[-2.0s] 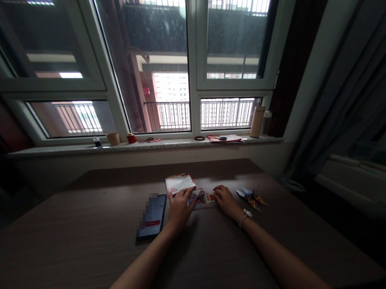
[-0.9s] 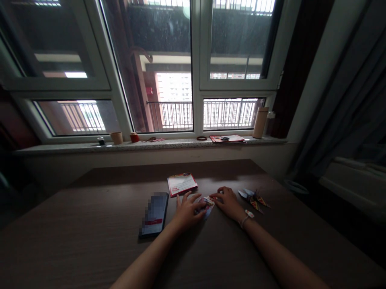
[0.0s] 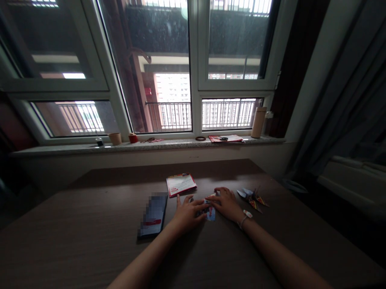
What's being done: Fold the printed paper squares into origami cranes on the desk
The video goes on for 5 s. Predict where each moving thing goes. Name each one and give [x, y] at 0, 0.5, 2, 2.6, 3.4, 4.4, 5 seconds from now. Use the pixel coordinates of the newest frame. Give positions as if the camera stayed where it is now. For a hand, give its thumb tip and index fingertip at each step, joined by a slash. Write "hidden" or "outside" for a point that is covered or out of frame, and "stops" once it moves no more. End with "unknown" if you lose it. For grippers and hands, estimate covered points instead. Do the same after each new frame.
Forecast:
left hand: [206, 216]/[210, 206] [206, 217]/[210, 206] [209, 219]/[211, 208] [207, 215]/[208, 204] [203, 210]/[205, 205] stops
right hand: [211, 202]/[207, 198] [211, 201]/[210, 195] [217, 196]/[215, 192] [214, 202]/[210, 198] [211, 211]/[207, 203] [216, 198]/[211, 199] [211, 199]/[208, 199]

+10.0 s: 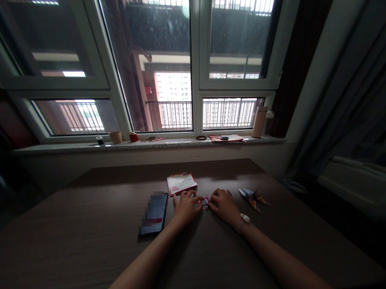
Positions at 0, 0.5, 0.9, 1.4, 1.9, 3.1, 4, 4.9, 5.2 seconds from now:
right hand: [209, 203]/[210, 203] [208, 204]/[210, 203] [209, 205]/[210, 203] [207, 208]/[210, 203] [207, 211]/[209, 202] [209, 202]/[210, 201] [211, 198]/[211, 201] stops

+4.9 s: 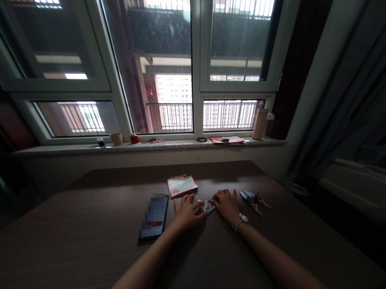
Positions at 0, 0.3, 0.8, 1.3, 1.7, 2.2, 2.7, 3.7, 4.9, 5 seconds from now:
right hand: [212, 199]/[212, 202] [212, 198]/[212, 202] [213, 199]/[212, 202] [212, 200]/[212, 201] [212, 200]/[212, 199] [212, 198]/[211, 201] [212, 202]/[210, 202] [211, 209]/[211, 201] stops

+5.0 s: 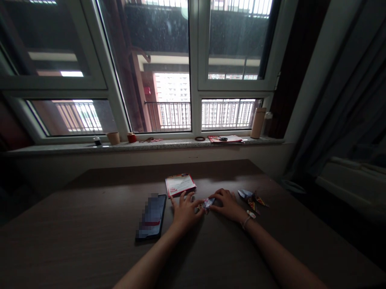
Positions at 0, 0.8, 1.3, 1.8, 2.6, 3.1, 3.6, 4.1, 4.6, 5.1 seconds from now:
right hand: [210, 207]/[209, 199] [208, 207]/[210, 198] [209, 206]/[212, 194] [211, 203]/[213, 194] [215, 197]/[213, 194] [221, 192]/[217, 192] [214, 197]/[216, 192] [218, 192]/[216, 191] [209, 201]/[209, 197] [213, 199]/[211, 196]

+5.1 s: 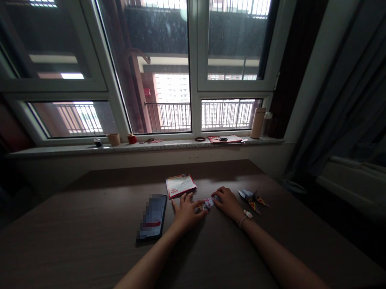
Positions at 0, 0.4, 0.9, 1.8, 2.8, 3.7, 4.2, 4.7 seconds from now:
right hand: [214, 200]/[212, 196] [211, 206]/[210, 198] [210, 208]/[209, 196] [210, 206]/[210, 198] [216, 195]/[213, 195] [218, 193]/[214, 194] [212, 201]/[210, 199] [210, 201]/[208, 200]

